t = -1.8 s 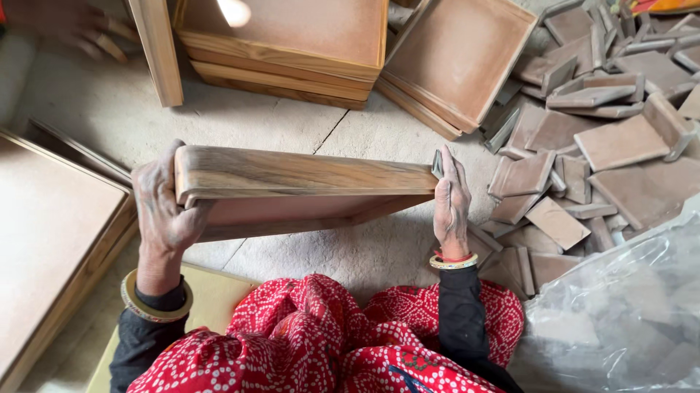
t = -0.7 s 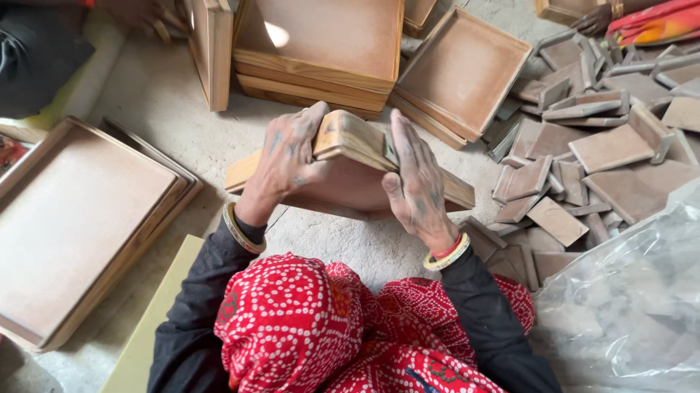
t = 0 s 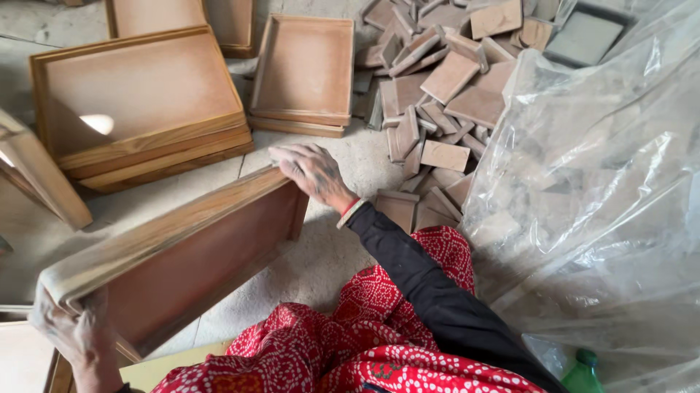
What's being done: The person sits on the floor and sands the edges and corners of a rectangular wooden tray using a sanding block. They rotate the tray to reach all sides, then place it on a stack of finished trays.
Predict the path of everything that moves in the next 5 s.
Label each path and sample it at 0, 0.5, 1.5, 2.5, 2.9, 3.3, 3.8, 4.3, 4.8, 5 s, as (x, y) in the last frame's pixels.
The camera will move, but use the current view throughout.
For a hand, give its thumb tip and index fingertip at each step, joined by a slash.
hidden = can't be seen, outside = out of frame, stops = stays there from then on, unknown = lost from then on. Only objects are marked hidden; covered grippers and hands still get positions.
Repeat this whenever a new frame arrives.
rectangular wooden tray: (186, 257) (235, 233) (194, 253) (199, 268) (215, 270) (211, 268) (163, 259) (197, 272) (206, 261) (216, 264)
folded grey sandpaper block: (278, 163) (321, 125) (212, 197) (185, 250) (130, 276) (78, 267) (239, 194) (100, 263) (151, 219) (106, 249)
left hand: (96, 280)/(83, 282) (151, 302)/(146, 290) (181, 238)/(143, 203) (164, 258)/(151, 235) (197, 278)/(187, 253) (195, 284)/(183, 271) (79, 269)/(45, 254) (189, 255)/(174, 229) (196, 248)/(159, 213) (209, 252)/(191, 219)
right hand: (289, 165)/(279, 149) (338, 138)/(315, 128) (231, 221)/(201, 169) (207, 273)/(171, 228) (160, 299)/(124, 257) (139, 306)/(94, 247) (253, 218)/(234, 177) (152, 269)/(119, 257) (204, 255)/(166, 214) (175, 278)/(128, 239)

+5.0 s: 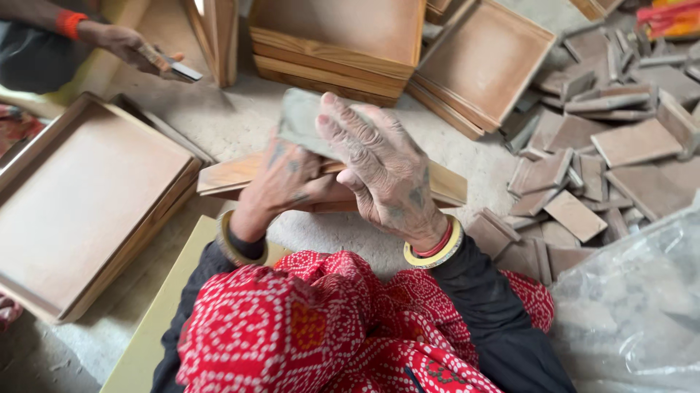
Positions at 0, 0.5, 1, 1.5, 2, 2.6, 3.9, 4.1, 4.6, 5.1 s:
rectangular wooden tray: (334, 186) (307, 157) (295, 155) (356, 152) (298, 156) (302, 157) (302, 166) (300, 174) (270, 160) (259, 171)
folded grey sandpaper block: (310, 122) (320, 107) (407, 96) (467, 91) (360, 130) (337, 140) (273, 103) (277, 109) (386, 144) (366, 134)
left hand: (334, 172)/(338, 137) (255, 136)/(246, 114) (225, 126)/(201, 121) (280, 159)/(266, 127) (275, 150)/(269, 97) (292, 143)/(293, 90) (309, 154)/(312, 104) (290, 155)/(289, 119) (206, 149)/(182, 137) (199, 158)/(173, 138)
right hand: (338, 177)/(328, 124) (347, 156)/(344, 116) (421, 129)/(401, 110) (473, 128)/(480, 92) (365, 157)/(367, 121) (336, 172)/(333, 123) (296, 159)/(290, 93) (308, 167)/(306, 115) (385, 171)/(388, 138) (376, 158)/(368, 135)

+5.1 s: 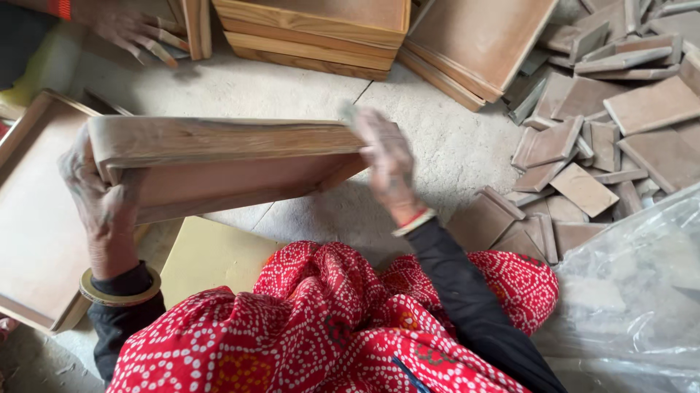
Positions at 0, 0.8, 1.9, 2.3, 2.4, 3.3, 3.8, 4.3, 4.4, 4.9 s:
rectangular wooden tray: (235, 164) (334, 157) (296, 180) (295, 179) (291, 181) (244, 206) (245, 236) (257, 237) (251, 234) (265, 197)
folded grey sandpaper block: (350, 115) (453, 69) (294, 138) (315, 117) (320, 129) (321, 179) (325, 216) (323, 237) (321, 228) (315, 166)
left hand: (164, 155)/(132, 134) (249, 200)/(238, 170) (293, 183)/(295, 127) (294, 168)/(302, 96) (288, 176)/(294, 108) outside outside outside outside (291, 192)/(279, 134)
right hand: (362, 141)/(353, 115) (475, 91)/(469, 56) (338, 176)/(317, 141) (343, 169)/(335, 119) (340, 179)/(331, 130) (345, 205)/(325, 183) (339, 225)/(317, 216) (337, 243)/(316, 238) (337, 233)/(314, 228) (331, 202)/(318, 159)

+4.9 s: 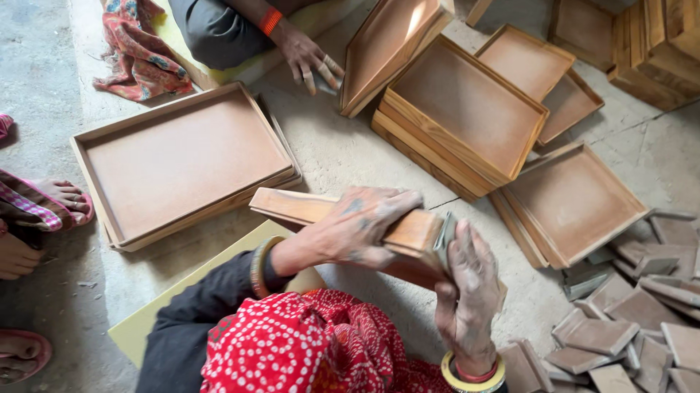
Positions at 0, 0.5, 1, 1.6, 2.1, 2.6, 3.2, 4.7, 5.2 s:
rectangular wooden tray: (383, 242) (385, 219) (394, 214) (373, 205) (421, 215) (383, 221) (386, 216) (324, 200) (319, 210)
folded grey sandpaper block: (445, 242) (459, 223) (444, 192) (466, 198) (560, 218) (447, 209) (421, 173) (462, 198) hidden
left hand: (396, 250)/(415, 205) (382, 196)/(396, 154) (375, 177)/(376, 150) (354, 155)/(336, 145) (341, 196)/(332, 173) (379, 228)/(390, 191) (372, 212)/(378, 184) (256, 174)/(243, 167) (230, 194)/(226, 193)
right hand: (440, 275)/(452, 239) (459, 249)/(470, 217) (444, 227)/(463, 201) (462, 228)/(476, 209) (547, 256)/(537, 238) (449, 234)/(459, 201) (425, 233)/(436, 204) (465, 225)/(459, 210) (439, 228)/(425, 230)

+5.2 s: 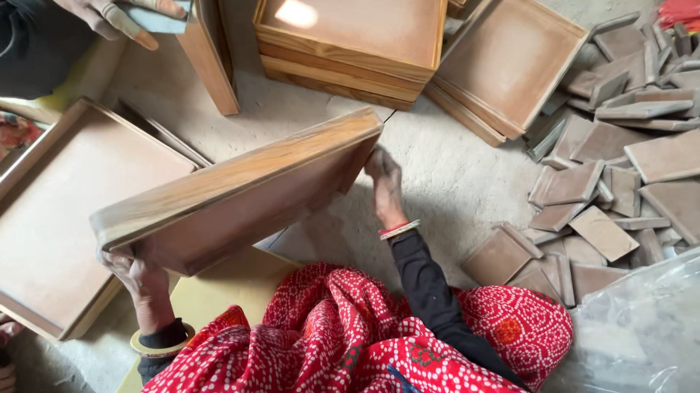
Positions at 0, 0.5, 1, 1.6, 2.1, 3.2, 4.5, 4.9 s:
rectangular wooden tray: (252, 194) (304, 173) (389, 152) (329, 178) (341, 195) (304, 160) (301, 145) (297, 146)
folded grey sandpaper block: hidden hidden hidden (330, 106) (315, 151) (418, 100) (411, 115) (405, 118)
left hand: (147, 226)/(144, 225) (212, 208)/(180, 188) (294, 206)/(283, 190) (323, 161)/(302, 111) (324, 177)/(320, 159) (235, 114)/(211, 113) (253, 84)/(229, 19) (270, 82)/(252, 20)
right hand: (383, 152)/(371, 159) (396, 147)/(387, 152) (510, 138)/(511, 133) (351, 157)/(345, 111) (352, 189)/(336, 158) (433, 139)/(421, 134) (430, 116)/(433, 114) (420, 116)/(415, 108)

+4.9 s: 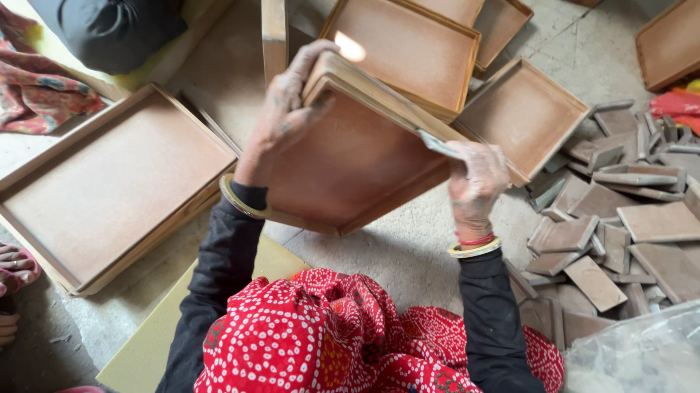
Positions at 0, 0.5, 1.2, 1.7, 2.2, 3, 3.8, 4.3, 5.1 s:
rectangular wooden tray: (345, 153) (365, 166) (385, 186) (379, 170) (372, 176) (377, 180) (312, 168) (315, 159) (382, 155)
folded grey sandpaper block: (440, 145) (444, 164) (399, 151) (432, 154) (412, 163) (381, 153) (396, 231) (393, 253) (475, 228)
left hand: (334, 97)/(335, 47) (352, 120)/(355, 74) (383, 151)/(408, 101) (362, 130)/(379, 80) (358, 137)/(371, 91) (357, 132)/(361, 90) (256, 137)/(231, 84) (380, 136)/(396, 97) (374, 115)/(376, 69)
right hand: (452, 146)/(450, 138) (457, 157)/(453, 152) (427, 155)/(430, 133) (445, 158)/(447, 141) (424, 162)/(436, 146) (407, 152)/(412, 140) (391, 228)/(393, 229) (383, 248)/(391, 256) (469, 228)/(474, 231)

